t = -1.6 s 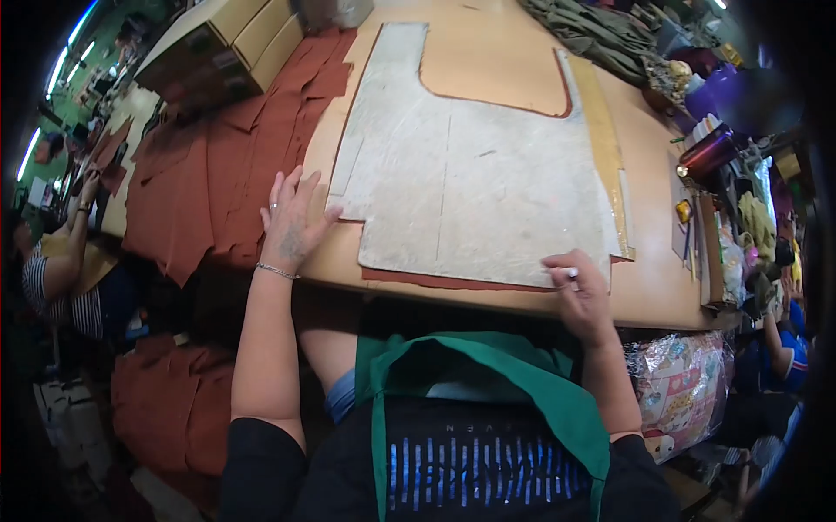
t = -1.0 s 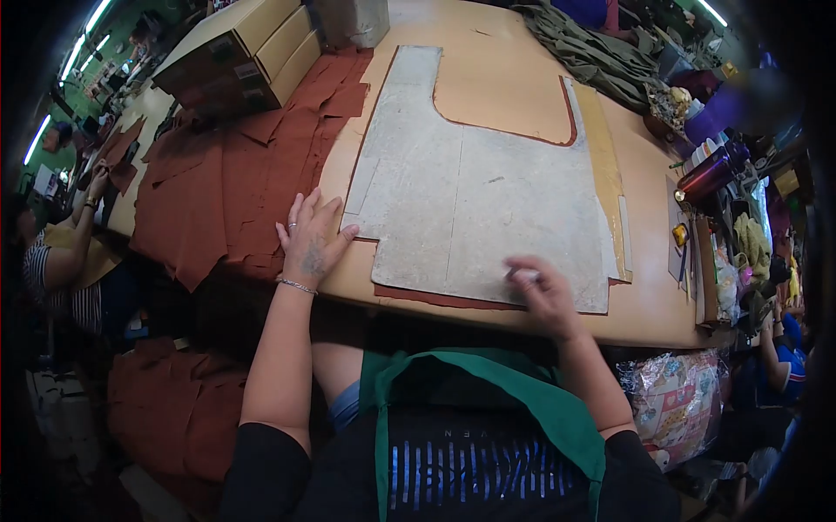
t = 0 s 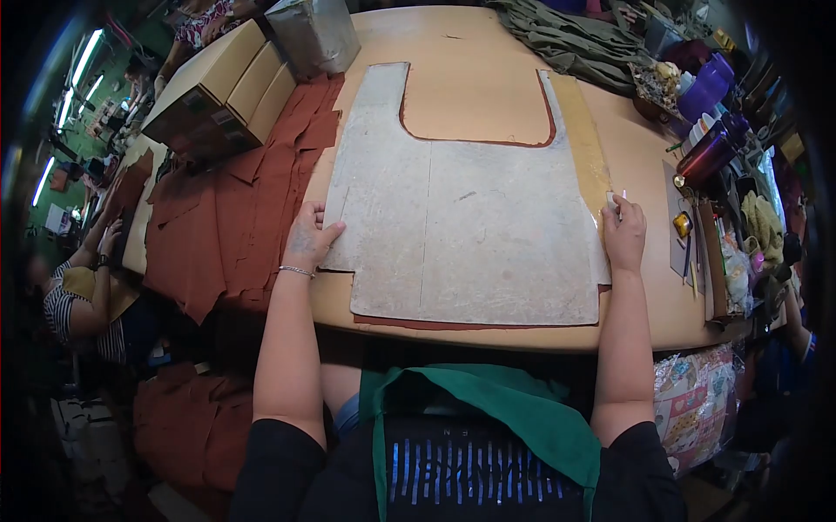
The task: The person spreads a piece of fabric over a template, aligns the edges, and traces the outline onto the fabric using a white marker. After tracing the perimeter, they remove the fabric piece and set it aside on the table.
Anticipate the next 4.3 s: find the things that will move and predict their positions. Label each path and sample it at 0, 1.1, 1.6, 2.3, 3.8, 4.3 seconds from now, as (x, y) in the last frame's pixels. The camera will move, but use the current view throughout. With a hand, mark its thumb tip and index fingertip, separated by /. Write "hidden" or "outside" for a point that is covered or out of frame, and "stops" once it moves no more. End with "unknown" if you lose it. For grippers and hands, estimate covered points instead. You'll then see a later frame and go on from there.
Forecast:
white marker: (611, 198) (616, 205) (449, 288) (365, 310) (374, 322) (364, 309)
left hand: (342, 225)/(329, 209) (344, 232)/(327, 207) (329, 252)/(309, 223) (362, 299)/(330, 234) (350, 322)/(350, 311) (351, 320)/(350, 306)
right hand: (606, 211)/(615, 198) (609, 209)/(616, 195) (434, 293)/(435, 285) (354, 319)/(361, 311) (370, 321)/(372, 312) (353, 322)/(360, 312)

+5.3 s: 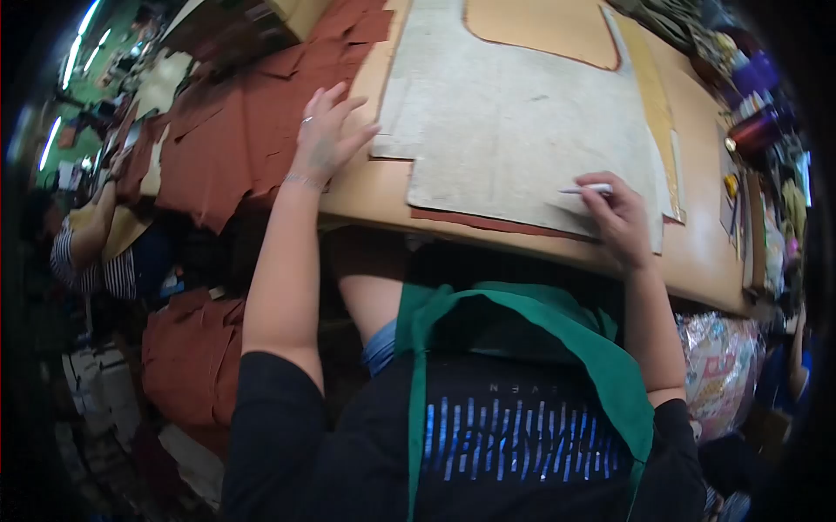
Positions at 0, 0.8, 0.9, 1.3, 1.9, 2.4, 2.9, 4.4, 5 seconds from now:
white marker: (588, 189) (415, 144) (441, 139) (688, 202) (701, 225) (680, 251) (675, 246) hidden hidden
right hand: (584, 190)/(579, 185) (404, 147)/(412, 145) (432, 137)/(437, 139) (690, 191)/(683, 202) (702, 218)/(701, 222) (673, 245)/(678, 248) (676, 240)/(673, 244) (486, 20)/(490, 18) (485, 22)/(489, 23)

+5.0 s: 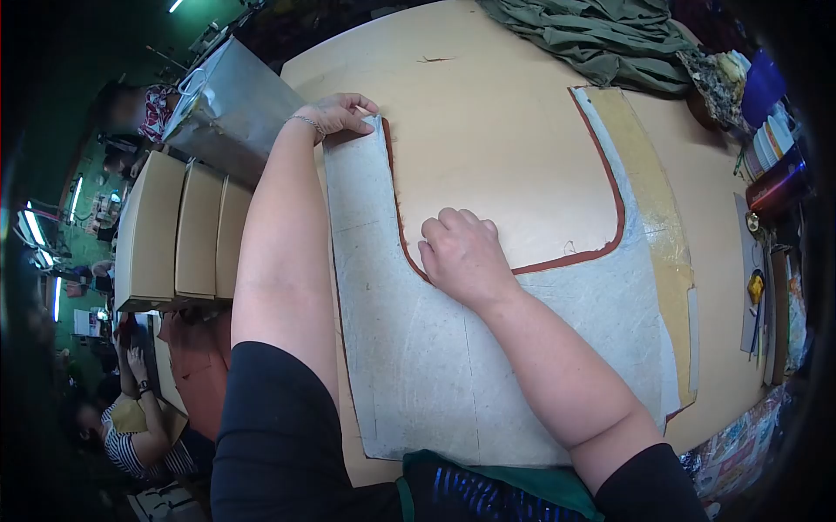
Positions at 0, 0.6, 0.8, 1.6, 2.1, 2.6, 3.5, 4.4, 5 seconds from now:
white marker: hidden hidden hidden hidden hidden hidden (431, 237) (343, 434) (332, 309)
rust-brown fabric piece: (536, 268) (531, 268) (529, 270) (530, 270) (531, 269) (532, 270) (488, 273) stops
left hand: (372, 131)/(372, 119) (374, 125)/(369, 127) (374, 124)/(367, 125) (372, 122)/(365, 125) (371, 122)/(369, 125) (370, 122)/(369, 124) (434, 395)/(403, 358) (442, 454)/(411, 416) (443, 451)/(409, 404)

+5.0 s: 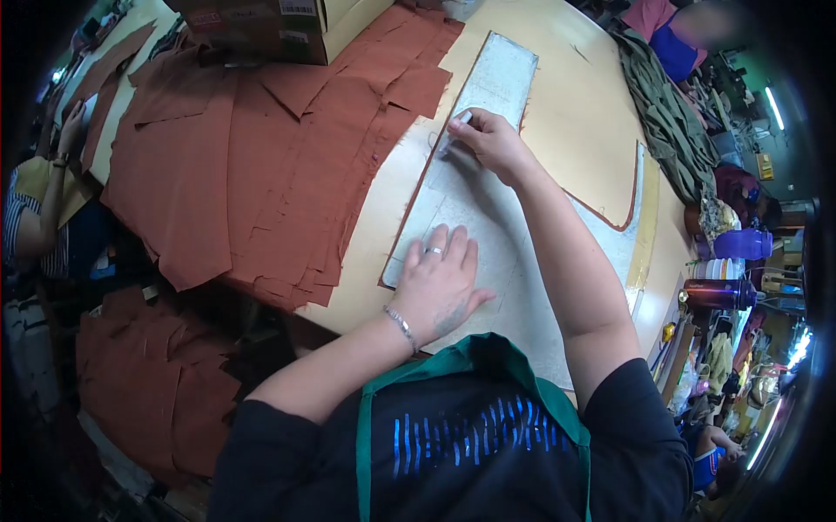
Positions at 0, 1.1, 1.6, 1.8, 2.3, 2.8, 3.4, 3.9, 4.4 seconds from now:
white marker: (458, 125) (499, 26) (557, 61) (541, 48) (522, 33) (549, 65) (543, 147) (568, 177) (670, 247)
left hand: (487, 298)/(476, 240) (492, 290)/(490, 231) (535, 124)/(531, 99) (530, 85)/(524, 65) (527, 84)/(524, 62) (524, 83)/(524, 64) (513, 90)/(514, 80) (533, 243)/(534, 196) (539, 227)/(535, 193)
right hand: (449, 123)/(455, 136) (490, 25)/(499, 28) (555, 53)/(550, 64) (537, 41)/(534, 48) (513, 30)/(515, 35) (544, 62)/(547, 63) (538, 147)/(539, 144) (564, 181)/(562, 180) (667, 246)/(661, 244)

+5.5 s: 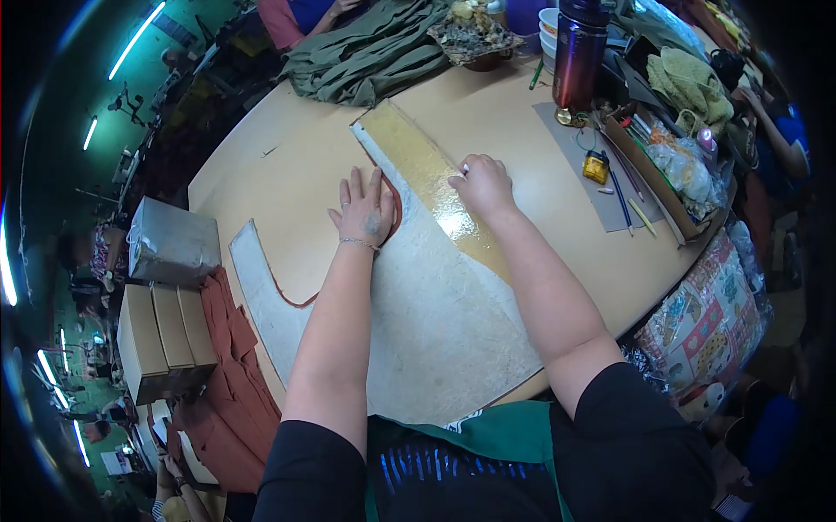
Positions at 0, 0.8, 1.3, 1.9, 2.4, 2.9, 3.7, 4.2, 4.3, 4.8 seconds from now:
white marker: (465, 168) (463, 163) (351, 246) (349, 243) (373, 151) (421, 120) (423, 119) (418, 122) stops
rust-brown fabric piece: (395, 222) (395, 222) (395, 222) (395, 222) (395, 222) (395, 222) (382, 244) (382, 244) (381, 244) (361, 253)
left hand: (387, 195)/(374, 173) (437, 308)/(415, 263) (451, 325)/(429, 278) (449, 326)/(429, 281) (450, 324)/(431, 278) (387, 191)/(381, 171) (379, 185)/(372, 171) (382, 181)/(369, 163) (382, 183)/(369, 163) (389, 190)/(380, 171)
right hand: (453, 182)/(464, 170) (455, 168)/(462, 161) (338, 253)/(348, 256) (345, 254)/(356, 249) (368, 163)/(380, 159) (413, 123)/(422, 120) (413, 129)/(419, 122) stops

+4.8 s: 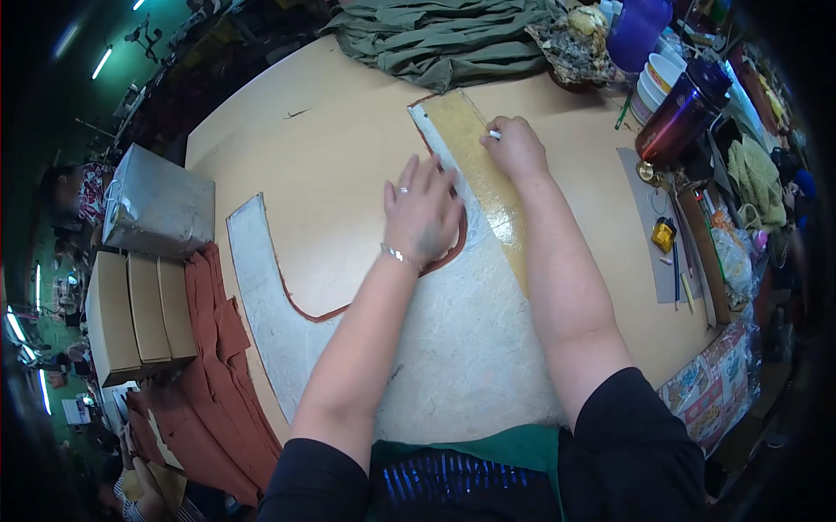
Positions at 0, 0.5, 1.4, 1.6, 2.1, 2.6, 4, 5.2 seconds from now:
grey U-shaped pattern template: (411, 346) (411, 346) (411, 346) (411, 346) (411, 346) (411, 346) (433, 366) (437, 354)
white marker: (494, 134) (465, 190) (429, 81) (421, 87) (510, 82) (596, 240) (617, 327) hidden
rust-brown fabric piece: (431, 268) (431, 268) (431, 268) (431, 268) (431, 268) (431, 268) (431, 268) (271, 497)
left hand: (456, 205)/(450, 178) (528, 307)/(521, 254) (464, 197)/(462, 177) (461, 157)/(453, 129) (467, 161)/(454, 130) (540, 367)/(545, 313) (305, 411)/(295, 409) (209, 507)/(201, 494)
right hand: (486, 141)/(492, 133) (451, 191)/(457, 200) (415, 77)/(424, 88) (407, 86)/(421, 90) (496, 79)/(496, 87) (594, 236)/(586, 235) (595, 337)/(618, 326) (604, 310)/(624, 297)

